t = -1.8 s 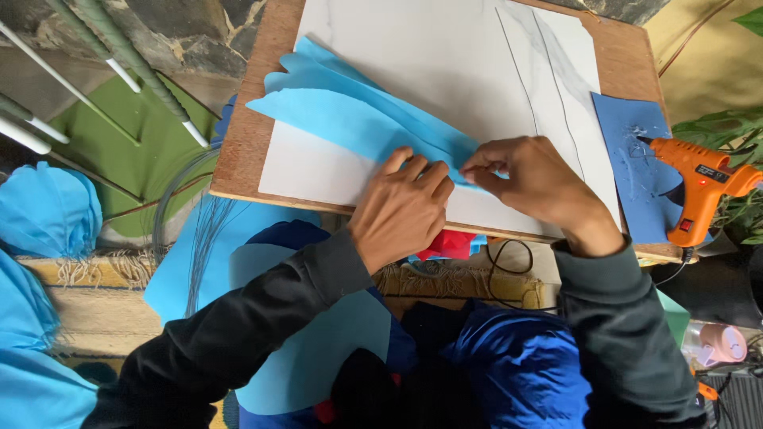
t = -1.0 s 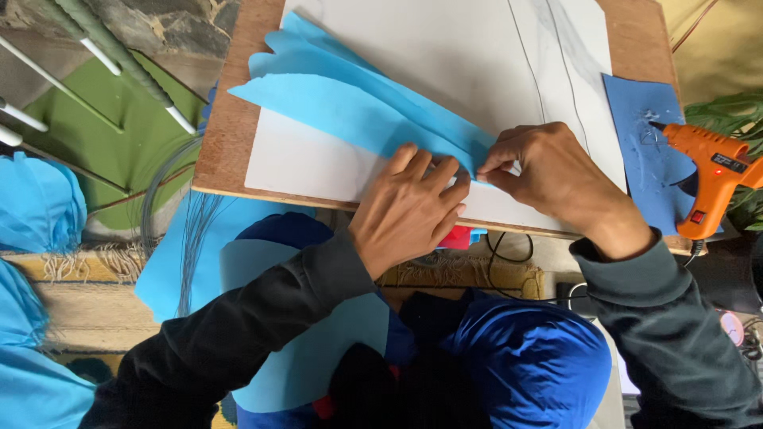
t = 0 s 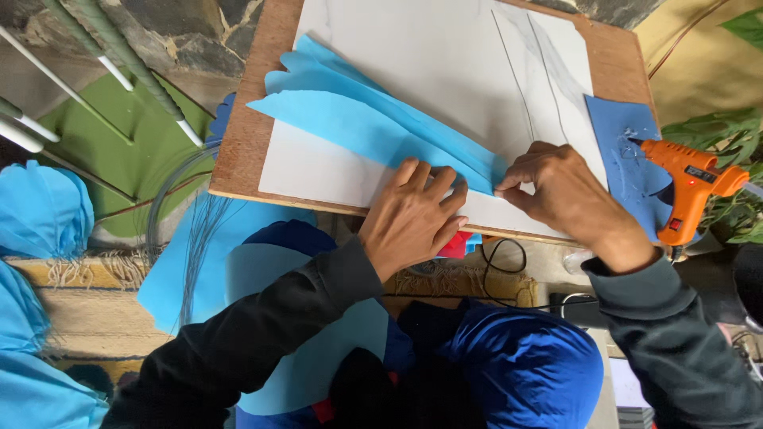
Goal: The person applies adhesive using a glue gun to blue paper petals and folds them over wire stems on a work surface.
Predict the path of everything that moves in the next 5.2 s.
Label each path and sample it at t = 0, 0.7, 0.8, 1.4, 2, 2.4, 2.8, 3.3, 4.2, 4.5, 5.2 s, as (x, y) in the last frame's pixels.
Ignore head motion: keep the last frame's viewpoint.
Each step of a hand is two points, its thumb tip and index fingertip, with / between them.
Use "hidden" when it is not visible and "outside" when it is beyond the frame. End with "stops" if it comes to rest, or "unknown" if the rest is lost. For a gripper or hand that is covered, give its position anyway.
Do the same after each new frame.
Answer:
folded light blue paper petal: (372, 122) (356, 113) (356, 112) (356, 111) (348, 107) (344, 106) (344, 107) (348, 110) (360, 116) (402, 112) (445, 107)
left hand: (463, 216)/(463, 186) (421, 209)/(424, 179) (405, 198)/(407, 177) (403, 193)/(407, 178) (391, 190)/(396, 174) (389, 190)/(392, 173) (390, 193)/(391, 176) (397, 197)/(405, 176) (400, 199)/(409, 178) (381, 181)/(391, 159) (368, 202)/(381, 169)
right hand: (504, 192)/(495, 192) (449, 173)/(444, 171) (449, 173)/(446, 171) (438, 164)/(447, 172) (423, 162)/(437, 171) (420, 160)/(433, 167) (419, 163)/(429, 166) (432, 164)/(441, 172) (473, 180)/(479, 187) (548, 224)/(563, 231) (611, 345)/(617, 329)

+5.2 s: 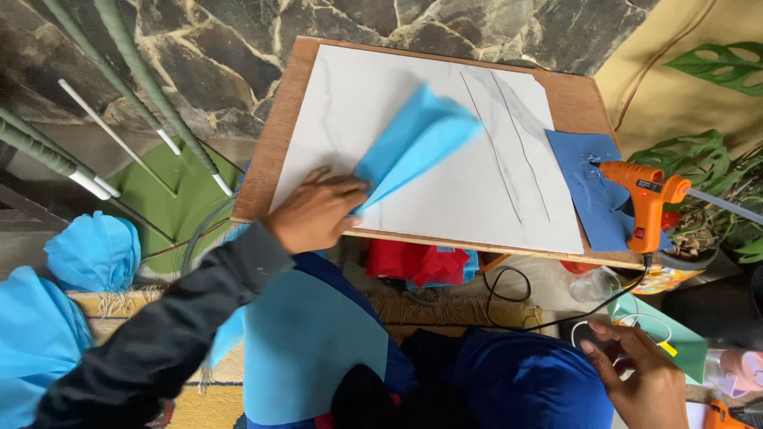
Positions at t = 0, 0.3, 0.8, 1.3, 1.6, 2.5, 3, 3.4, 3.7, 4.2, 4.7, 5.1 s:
folded light blue paper petal: (411, 143) (410, 174) (420, 169) (397, 182) (407, 176) (412, 175) (413, 178) (410, 185) (411, 185) (420, 181) (424, 176) (414, 183)
left hand: (356, 222)/(366, 195) (331, 183)/(330, 177) (377, 196)/(376, 168) (379, 199)/(373, 183) (378, 198)/(373, 185) (380, 204)/(376, 179) (371, 181)/(373, 170) (376, 181)/(380, 168) (375, 185)/(385, 170) (378, 191)/(391, 170) stops
right hand: (588, 345)/(592, 329) (583, 336)/(586, 318) (498, 216)/(488, 200) (402, 161)/(385, 154) (399, 177)/(386, 169) (455, 137)/(446, 124) (455, 156)/(454, 154) (446, 176)/(429, 163) (447, 178)/(434, 162) (456, 170)/(454, 161) (402, 176)/(396, 162) (432, 164)/(426, 149)

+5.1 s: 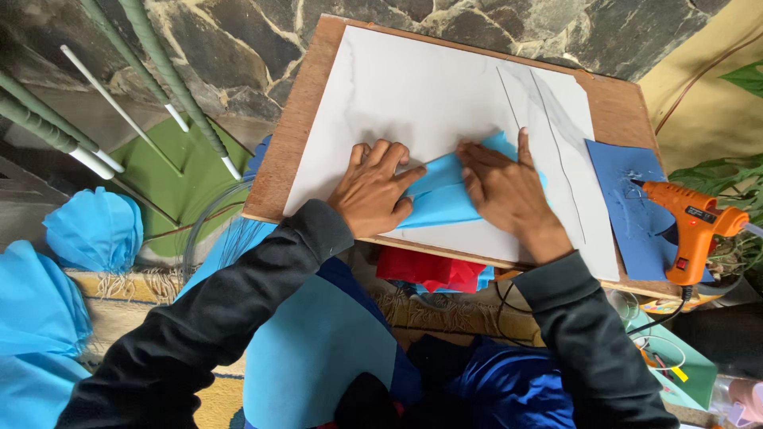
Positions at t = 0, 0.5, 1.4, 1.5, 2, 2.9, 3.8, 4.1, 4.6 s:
folded light blue paper petal: (444, 191) (459, 188) (454, 168) (453, 170) (444, 169) (436, 169) (427, 150) stops
orange hot glue gun: (695, 218) (695, 218) (701, 216) (725, 221) (572, 175) (494, 178) (462, 169) stops
left hand: (405, 200)/(418, 177) (405, 197)/(416, 176) (391, 179)/(403, 157) (390, 182)/(403, 159) (392, 174)/(407, 148) (397, 178)/(396, 167) (394, 175)/(392, 150) stops
right hand: (466, 172)/(459, 153) (536, 172)/(525, 143) (677, 224)/(685, 233) (696, 224)/(698, 236) (547, 190)/(535, 194) (469, 192)/(468, 203) (442, 189)/(448, 207) (440, 189)/(446, 205) (445, 189)/(453, 201)

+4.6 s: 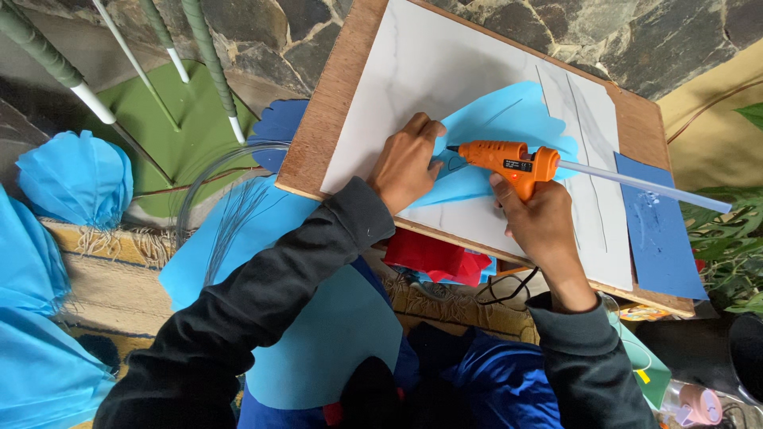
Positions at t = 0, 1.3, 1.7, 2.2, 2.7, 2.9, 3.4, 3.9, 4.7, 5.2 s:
folded light blue paper petal: (479, 138) (472, 157) (475, 158) (477, 158) (478, 160) (481, 160) (485, 158) stops
orange hot glue gun: (515, 164) (530, 151) (537, 147) (538, 146) (546, 143) (550, 141) (557, 135) (564, 131) stops
left hand: (437, 161)/(440, 136) (438, 164)/(447, 141) (437, 164)/(448, 142) (433, 160)/(450, 138) (431, 154)/(455, 136) stops
right hand: (500, 185)/(503, 197) (520, 170)/(530, 176) (521, 163)/(535, 168) (525, 163)/(540, 163) (533, 158)/(544, 161) (536, 157)/(547, 160) (543, 150)/(555, 154) (552, 149)/(564, 148) (543, 139)/(543, 164) (548, 138)/(559, 177)

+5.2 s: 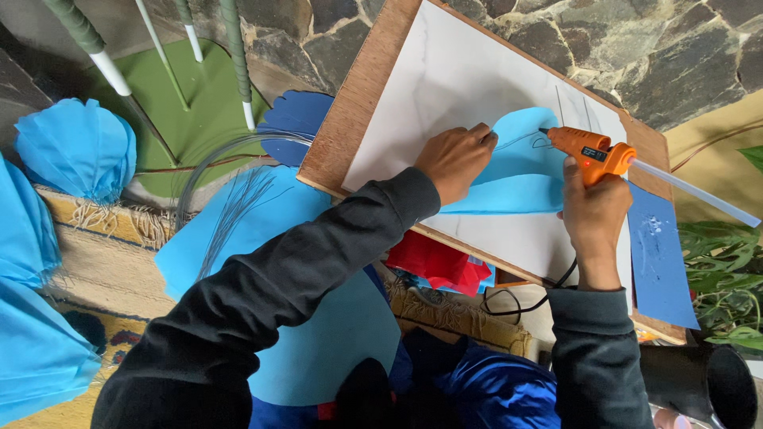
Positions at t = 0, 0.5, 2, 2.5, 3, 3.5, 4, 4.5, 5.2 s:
folded light blue paper petal: (508, 170) (510, 170) (519, 171) (532, 167) (514, 174) (491, 179) (499, 178) (493, 179) (492, 178)
orange hot glue gun: (590, 153) (593, 153) (719, 250) (712, 259) stops
left hand: (460, 162)/(484, 148) (461, 160)/(484, 149) (469, 144)/(501, 140) (490, 185)/(506, 150) (461, 170)/(492, 132) (462, 169)/(476, 155) (513, 209)/(491, 170) (501, 207)/(490, 159) (495, 212)/(488, 162)
right hand: (570, 160)/(577, 199) (572, 160)/(576, 198) (703, 252)/(684, 277) (684, 279)/(701, 276) (588, 204)/(620, 161) (524, 178)/(516, 167) (514, 201)/(515, 173) (502, 181)/(487, 157) (511, 190)/(500, 162)

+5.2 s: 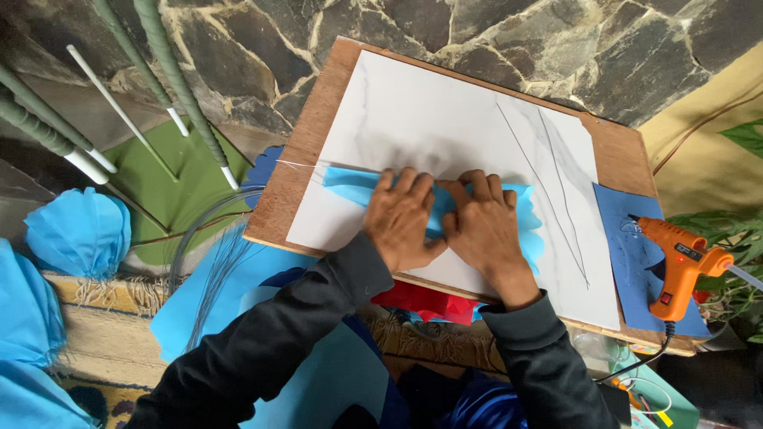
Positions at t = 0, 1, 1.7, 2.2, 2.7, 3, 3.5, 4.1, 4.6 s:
folded light blue paper petal: (436, 209) (456, 215) (448, 212) stops
left hand: (444, 242)/(429, 194) (459, 245)/(448, 199) (466, 226)/(466, 194) (474, 229)/(482, 196) (477, 230)/(485, 195) (478, 231)/(488, 195) (478, 230)/(488, 197) (485, 226)/(491, 198) (492, 227)/(496, 196)
right hand: (456, 218)/(443, 191) (490, 217)/(478, 193) (497, 223)/(485, 198) (545, 210)/(537, 181) (513, 221)/(497, 197) (518, 223)/(504, 198) (520, 224)/(508, 199) (525, 226)/(510, 204) (529, 226)/(516, 203)

